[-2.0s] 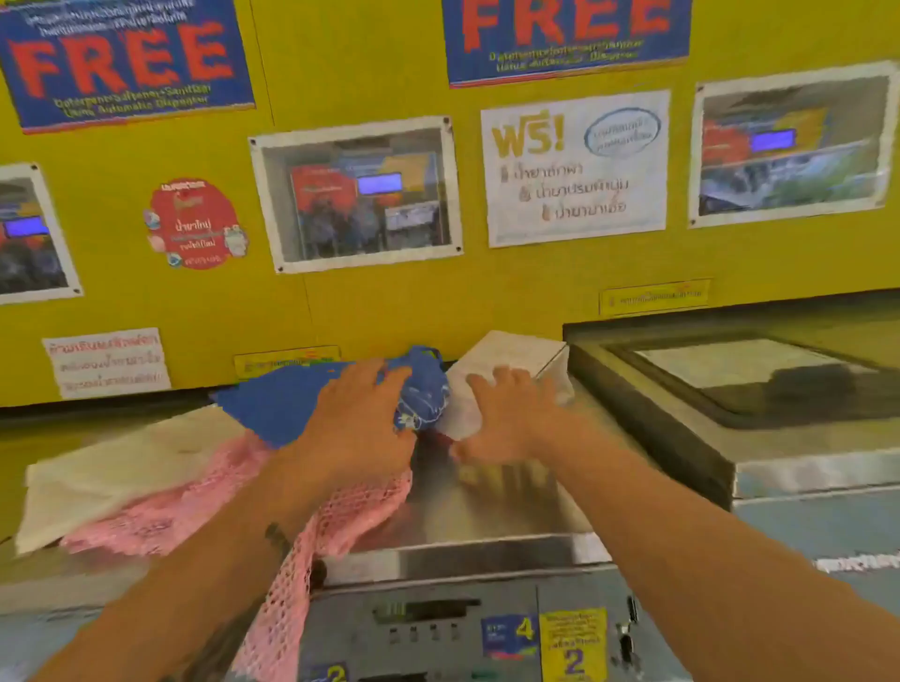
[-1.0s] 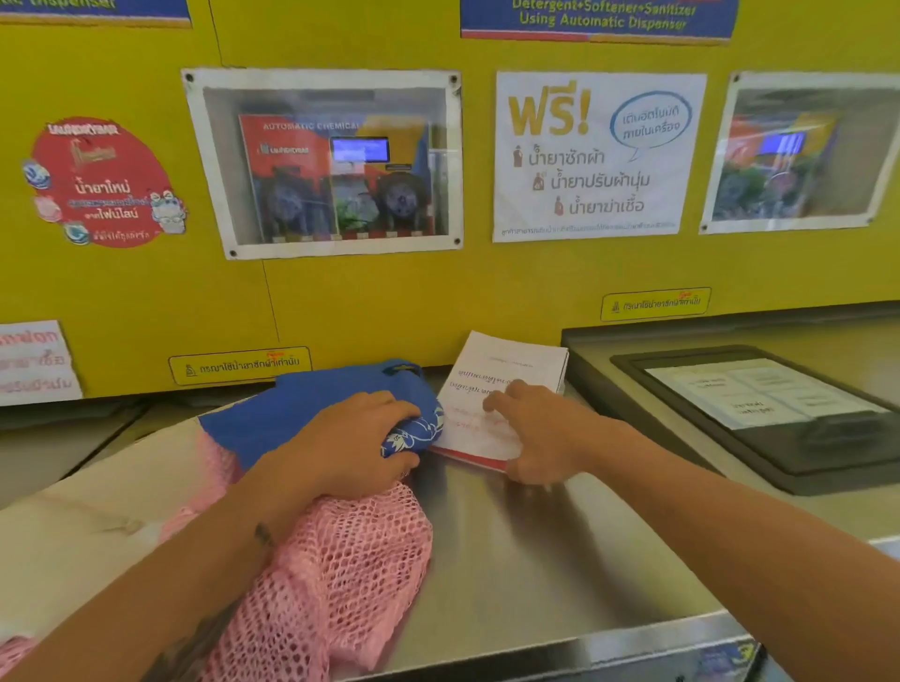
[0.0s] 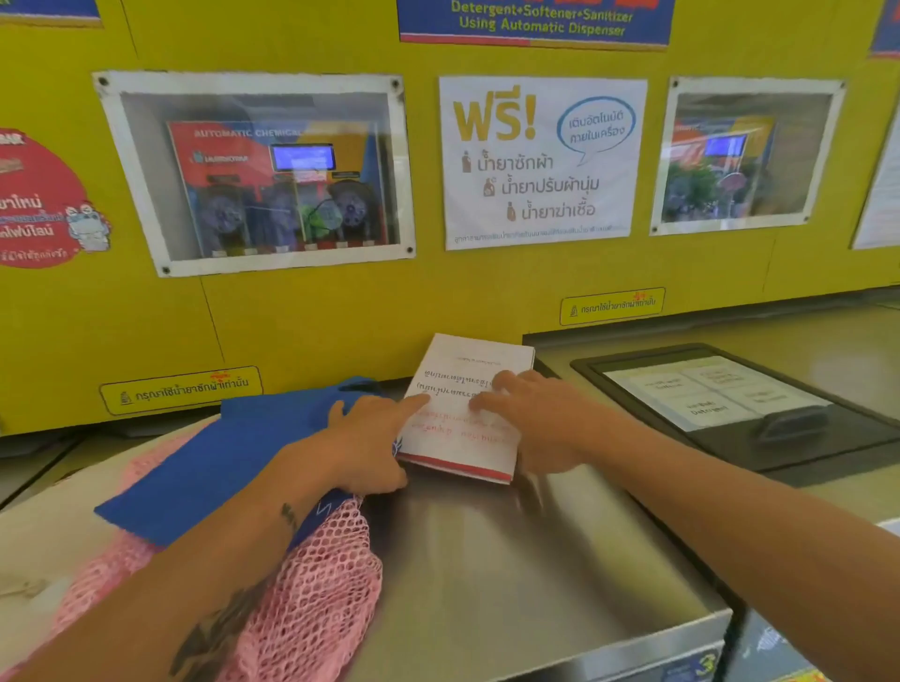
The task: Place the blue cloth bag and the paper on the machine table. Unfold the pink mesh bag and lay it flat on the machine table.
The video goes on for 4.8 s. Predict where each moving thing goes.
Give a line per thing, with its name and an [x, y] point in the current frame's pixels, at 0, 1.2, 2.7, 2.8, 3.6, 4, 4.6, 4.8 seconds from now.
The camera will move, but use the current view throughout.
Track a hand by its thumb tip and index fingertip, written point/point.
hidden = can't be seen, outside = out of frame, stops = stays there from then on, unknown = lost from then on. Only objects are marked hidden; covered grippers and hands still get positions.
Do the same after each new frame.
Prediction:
blue cloth bag: [253, 457] [324, 473] [537, 524] [458, 492] stops
white paper sign: [464, 405] [471, 353] [460, 339] stops
pink mesh bag: [302, 598] [302, 598] [257, 601] [247, 606] [212, 523] [173, 500] [188, 541] [215, 557]
left hand: [405, 472]/[422, 388] [375, 420]/[370, 365] [281, 456]/[284, 414] [262, 433]/[260, 422] [75, 407]/[103, 398] [45, 367]/[40, 309] outside/[46, 388] [79, 475]/[64, 437]
right hand: [516, 446]/[470, 399] [508, 311]/[523, 251] [443, 448]/[404, 398] [346, 451]/[315, 379] [203, 337]/[183, 339] [136, 334]/[123, 291] [209, 409]/[184, 351] [221, 416]/[177, 416]

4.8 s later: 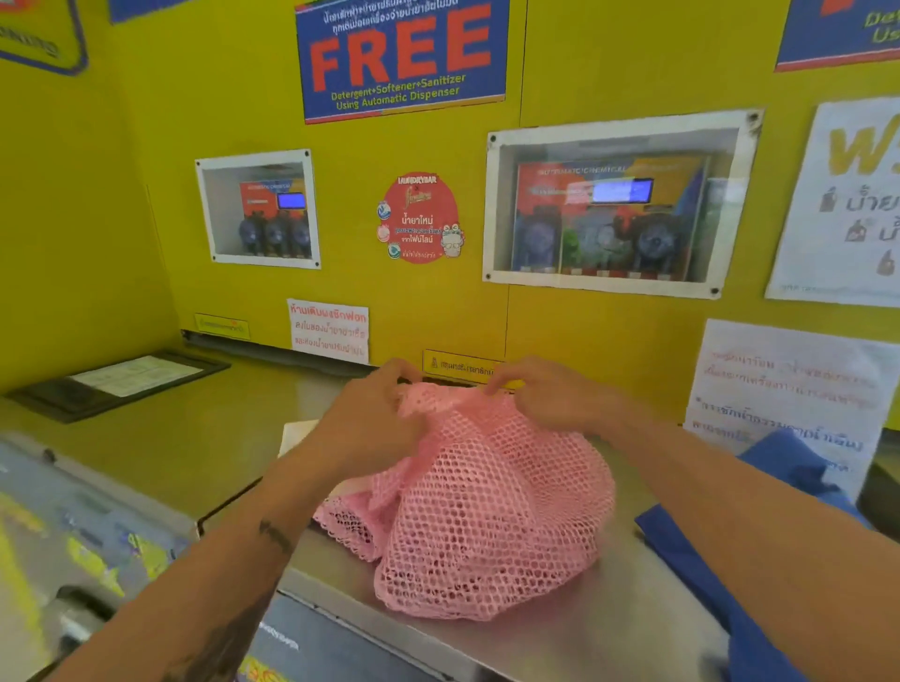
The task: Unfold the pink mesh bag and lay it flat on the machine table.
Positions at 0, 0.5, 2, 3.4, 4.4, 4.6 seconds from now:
pink mesh bag: [485, 506] [457, 465] [238, 441] [201, 476] [192, 474] [175, 454]
left hand: [433, 409]/[430, 381] [349, 357]/[368, 317] [249, 413]/[240, 401] [181, 417]/[177, 414] [241, 389]/[239, 395] [259, 445]/[260, 433]
right hand: [512, 400]/[482, 389] [503, 343]/[478, 296] [354, 405]/[363, 381] [256, 397]/[254, 384] [300, 431]/[292, 413] [308, 398]/[314, 403]

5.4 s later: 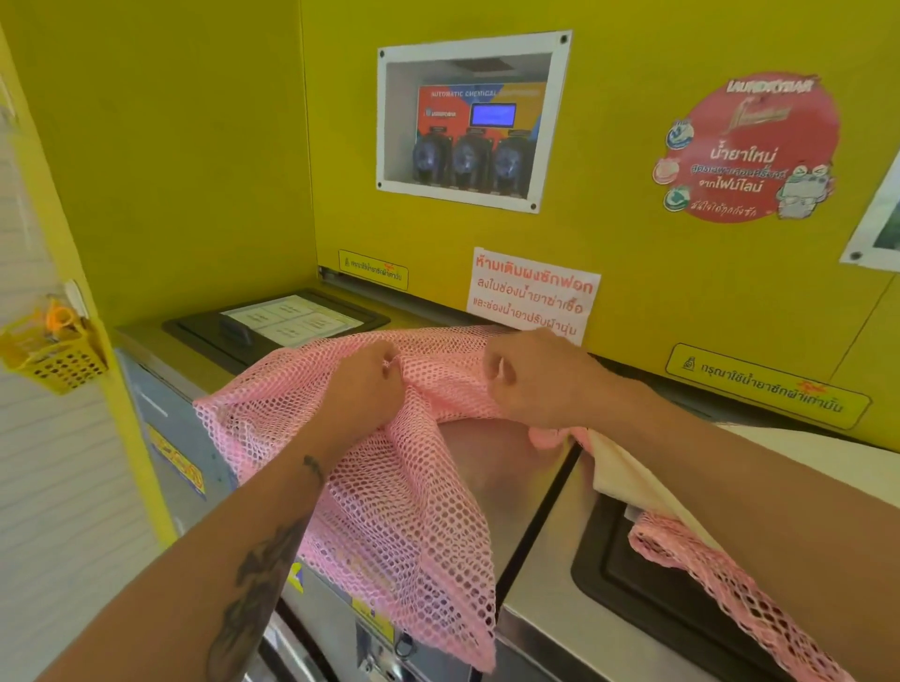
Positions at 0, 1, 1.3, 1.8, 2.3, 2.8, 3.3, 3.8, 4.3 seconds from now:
pink mesh bag: [380, 464] [394, 467] [425, 476] [453, 476] [445, 460] [423, 446] [430, 442] [518, 620] [518, 620]
pink mesh bag: [724, 584] [724, 584] [724, 584] [724, 584] [724, 584] [724, 584] [724, 584] [724, 584] outside
white zippered cloth bag: [787, 457] [787, 457] [787, 457] [787, 457] [787, 457] [787, 457] [787, 457] [787, 457] outside
left hand: [395, 362]/[401, 357] [429, 393]/[437, 392] [464, 406]/[467, 417] [464, 411]/[443, 379] [436, 370]/[434, 343] [418, 368]/[361, 347] [420, 356]/[409, 333] [527, 367]/[537, 361] [849, 589]/[857, 531]
right hand: [491, 383]/[483, 370] [511, 434]/[493, 401] [607, 403]/[615, 397] [598, 415]/[618, 429] [481, 371]/[494, 346] [472, 371]/[471, 346] [485, 398]/[502, 376] [677, 472]/[651, 412] [855, 505]/[823, 440]

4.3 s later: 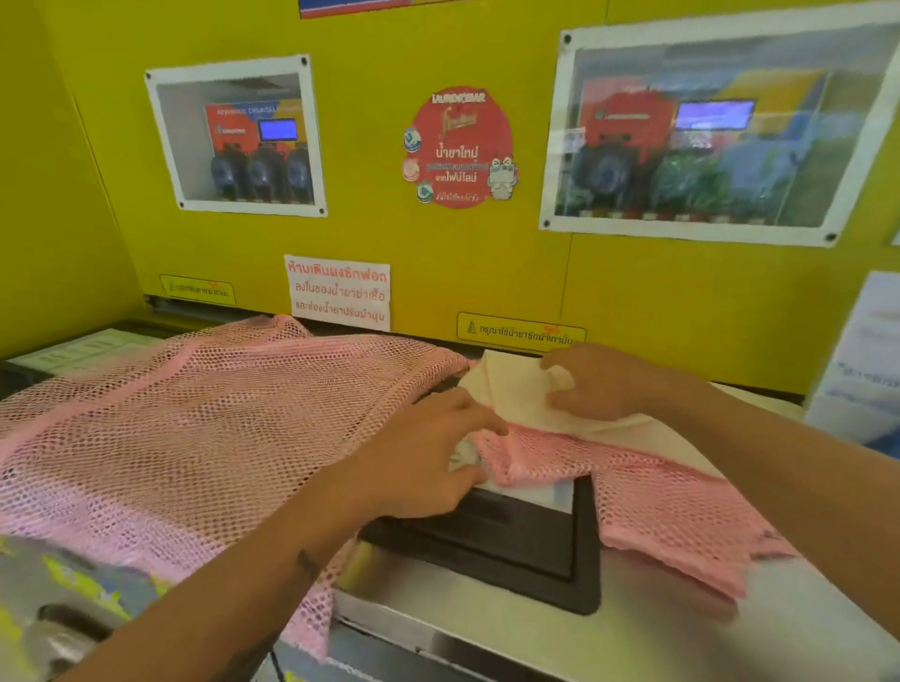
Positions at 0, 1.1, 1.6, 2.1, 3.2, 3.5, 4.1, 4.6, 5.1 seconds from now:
pink mesh bag: [640, 492] [506, 432] [412, 416] [392, 433] [353, 436] [352, 427] [373, 449] [341, 411] [291, 406]
white zippered cloth bag: [619, 415] [663, 393] stops
left hand: [501, 465]/[514, 424] [358, 238]/[381, 231] [226, 398]/[239, 370] [241, 389]/[258, 380] [174, 293]/[186, 288] [193, 326]/[201, 345] [298, 386]/[328, 378] [228, 294]/[226, 318] [137, 305]/[142, 325]
right hand: [548, 409]/[541, 367] [453, 377]/[436, 335] [436, 368]/[419, 362] [434, 385]/[437, 382] [405, 336]/[403, 354] [380, 285]/[372, 294] [395, 435]/[371, 422] [403, 305]/[405, 326] [357, 356]/[338, 339]

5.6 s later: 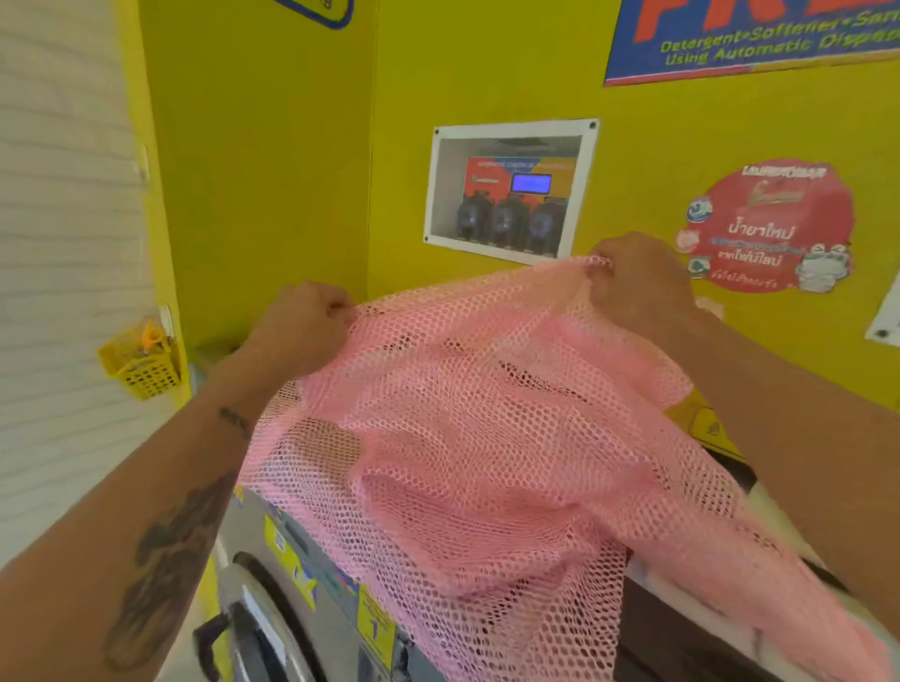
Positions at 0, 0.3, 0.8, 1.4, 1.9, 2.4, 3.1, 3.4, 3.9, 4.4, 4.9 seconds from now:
pink mesh bag: [366, 555] [366, 555] [366, 555] [366, 555] [366, 555] [366, 555] [366, 555] [366, 555] [398, 478] [412, 504] [453, 513]
pink mesh bag: [499, 422] [457, 436] [439, 448] [483, 446] [573, 459] [584, 480] [543, 485] [531, 452] [545, 488] [535, 489] [549, 497]
left hand: [343, 308]/[350, 321] [307, 332]/[315, 342] [317, 348]/[321, 339] [488, 522]/[496, 509] [534, 438]/[537, 459] [556, 504]/[524, 507] [609, 588]/[612, 580] [547, 462]/[591, 460] [456, 564]/[492, 528] [428, 566]/[473, 562] [381, 606]/[397, 617]
right hand: [590, 275]/[590, 282] [525, 307]/[532, 310] [457, 344]/[438, 338] [602, 471]/[577, 450] [698, 434]/[692, 435] [694, 499]/[686, 504] [670, 462]/[653, 419] [646, 526]/[613, 497] [683, 530]/[681, 535] [651, 567]/[599, 495] [706, 494]/[708, 506]

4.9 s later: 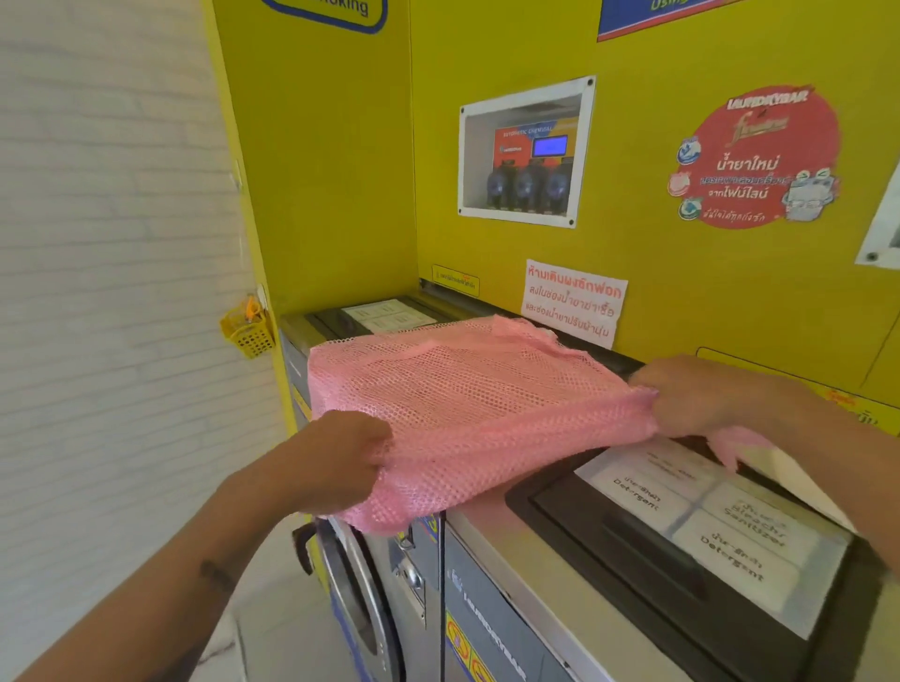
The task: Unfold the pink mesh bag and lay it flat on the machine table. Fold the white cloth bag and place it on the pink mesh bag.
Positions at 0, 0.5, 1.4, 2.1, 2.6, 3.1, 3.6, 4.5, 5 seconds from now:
pink mesh bag: [471, 443] [466, 392] [422, 369] [429, 370] [469, 365] stops
pink mesh bag: [471, 387] [462, 347] [423, 355] [430, 356] [471, 354] stops
white zippered cloth bag: [802, 478] [802, 478] [802, 478] [802, 478] outside [861, 549] [699, 439] [671, 481] [629, 421]
left hand: [365, 462]/[370, 465] [345, 357]/[348, 354] [388, 344]/[394, 340] [402, 346]/[410, 334] [768, 477]/[791, 450] [708, 405]/[723, 405] [567, 324]/[573, 320] [563, 417]/[549, 391] [519, 364]/[531, 323]
right hand: [661, 413]/[660, 422] [565, 319]/[564, 307] [505, 319]/[494, 302] [597, 366]/[595, 353] [890, 557]/[879, 475] [857, 493]/[819, 448] [809, 344]/[776, 339] [787, 460]/[756, 423] [738, 376]/[693, 330]

